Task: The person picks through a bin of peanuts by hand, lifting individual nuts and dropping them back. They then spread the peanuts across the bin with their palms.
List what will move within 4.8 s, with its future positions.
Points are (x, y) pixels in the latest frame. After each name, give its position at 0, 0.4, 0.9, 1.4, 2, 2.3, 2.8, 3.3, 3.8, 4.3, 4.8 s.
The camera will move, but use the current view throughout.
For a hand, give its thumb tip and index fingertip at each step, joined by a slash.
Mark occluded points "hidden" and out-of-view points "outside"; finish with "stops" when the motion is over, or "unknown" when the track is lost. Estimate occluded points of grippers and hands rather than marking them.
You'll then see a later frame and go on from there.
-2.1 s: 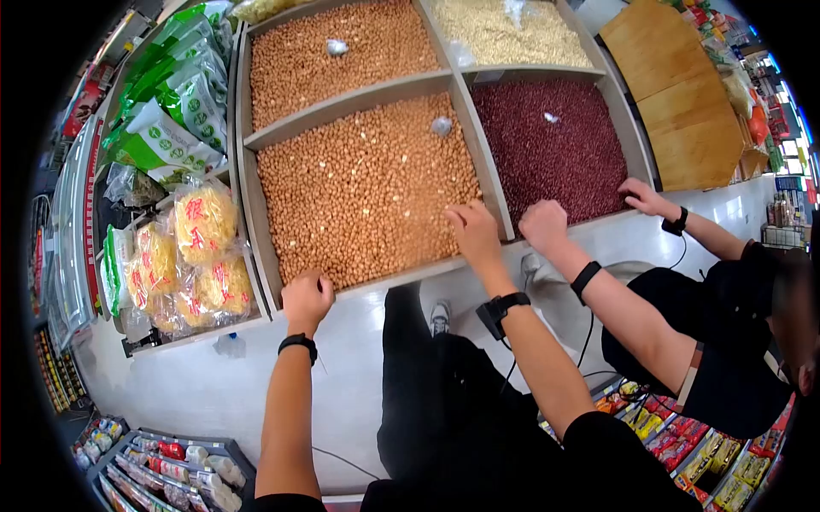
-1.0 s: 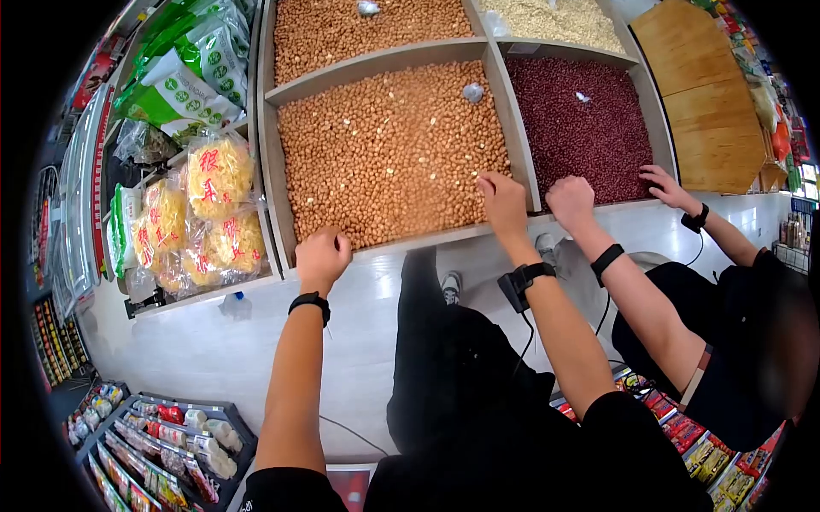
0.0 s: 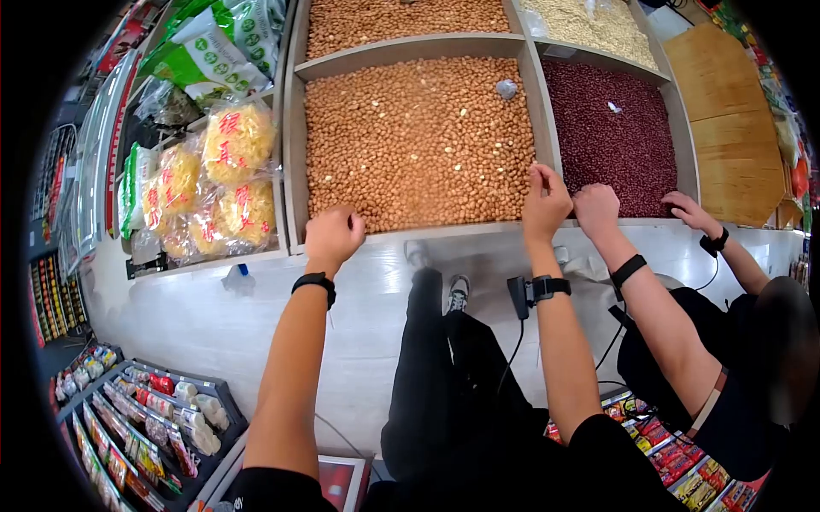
small tan peanut: (533, 166) (524, 161) (404, 199) (453, 183) (512, 168) (513, 172) (516, 170) (520, 167) (484, 178) (449, 188) hidden
right hand: (532, 164)/(534, 162) (523, 169)/(525, 154) (407, 198)/(403, 191) (443, 168)/(445, 166) (513, 167)/(514, 157) (514, 170)/(517, 164) (519, 168)/(521, 166) (523, 169)/(524, 165) (489, 179)/(492, 171) (449, 182)/(453, 182) (508, 165)/(510, 176)

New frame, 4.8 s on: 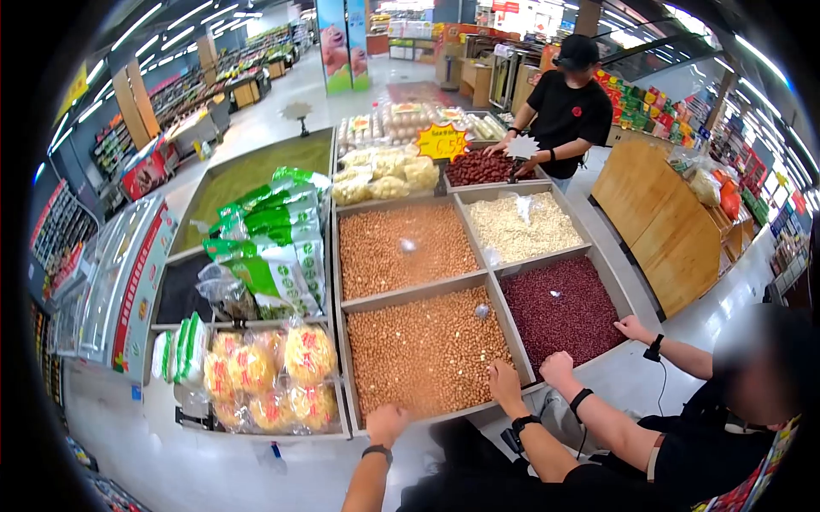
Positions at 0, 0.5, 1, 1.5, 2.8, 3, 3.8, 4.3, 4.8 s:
left hand: (402, 408)/(396, 411) (404, 404)/(398, 406) (403, 406)/(399, 405) (403, 405)/(399, 407) (401, 404)/(397, 407) (402, 404)/(397, 407) (426, 378)/(431, 381) (404, 391)/(402, 397) (414, 391)/(407, 402)
right hand: (492, 362)/(494, 368) (490, 364)/(498, 356) (443, 397)/(441, 385) (449, 388)/(447, 387) (408, 386)/(404, 380) (408, 386)/(407, 381) (434, 385)/(435, 381) (484, 369)/(487, 365) (484, 369)/(489, 369)

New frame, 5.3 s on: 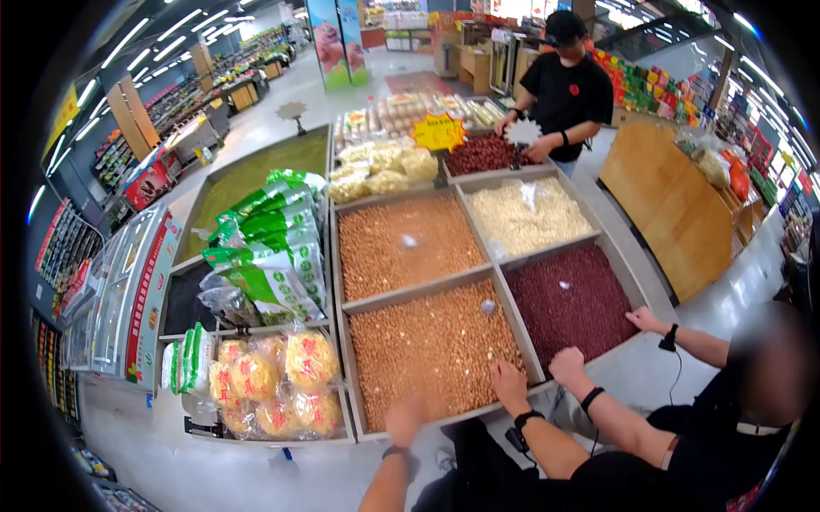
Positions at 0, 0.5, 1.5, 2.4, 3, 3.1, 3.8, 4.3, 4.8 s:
small tan peanut: hidden hidden hidden hidden hidden hidden hidden (485, 369) (407, 395)
right hand: (494, 363)/(497, 366) (496, 362)/(498, 365) (493, 363)/(496, 364) (489, 364)/(497, 367) (494, 368)/(496, 370) (494, 368)/(497, 370) (495, 366)/(498, 372) (486, 367)/(486, 368) (415, 397)/(417, 394)

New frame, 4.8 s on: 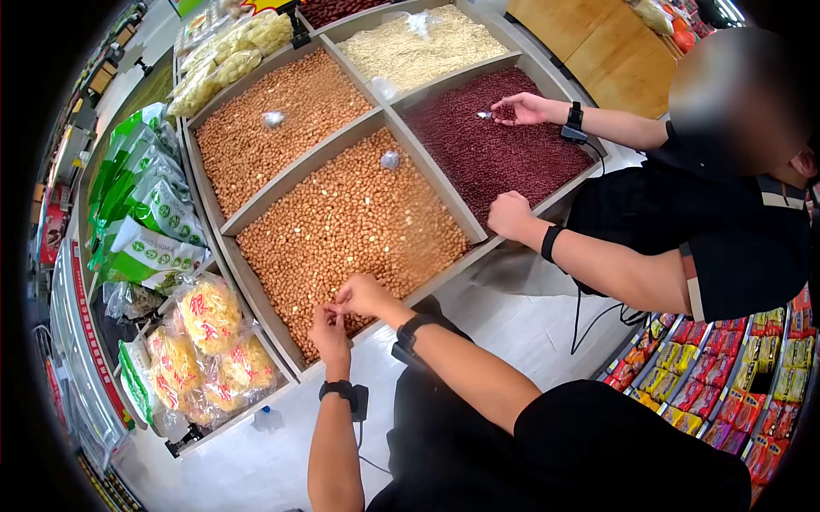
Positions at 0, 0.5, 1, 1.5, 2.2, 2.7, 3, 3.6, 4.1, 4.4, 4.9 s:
small tan peanut: hidden hidden hidden hidden hidden hidden hidden hidden (404, 244) (406, 242) (337, 297)
right hand: (336, 306)/(338, 300) (403, 243)/(404, 243) (406, 248)/(406, 243) (402, 251)/(403, 243) (406, 242)/(408, 237) (405, 241)/(410, 239) (407, 240)/(407, 234) (410, 238)/(412, 240) (404, 242)/(407, 238) (406, 242)/(407, 235) (342, 295)/(340, 289)

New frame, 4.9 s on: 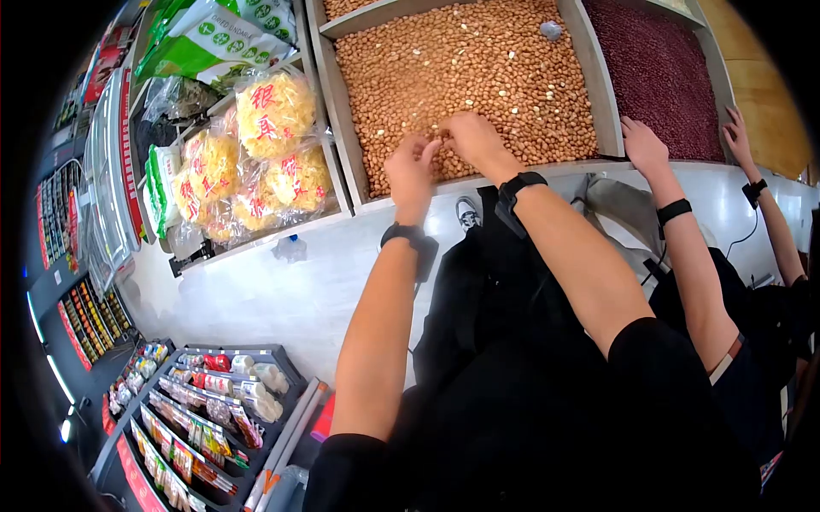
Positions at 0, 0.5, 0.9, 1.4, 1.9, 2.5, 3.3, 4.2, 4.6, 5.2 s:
left hand: (435, 139)/(428, 144) (429, 139)/(429, 131) (443, 142)/(432, 146) (431, 140)/(427, 132) (435, 138)/(426, 146) (431, 140)/(424, 141) (432, 138)/(427, 145) (435, 139)/(432, 136) (431, 137)/(432, 143) (421, 147)/(429, 126)
right hand: (446, 136)/(445, 130) (549, 95)/(550, 97) (564, 111)/(566, 107) (564, 110)/(567, 106) (566, 110)/(571, 117) (564, 112)/(562, 105) (570, 114)/(569, 110) (562, 113)/(567, 113) stops

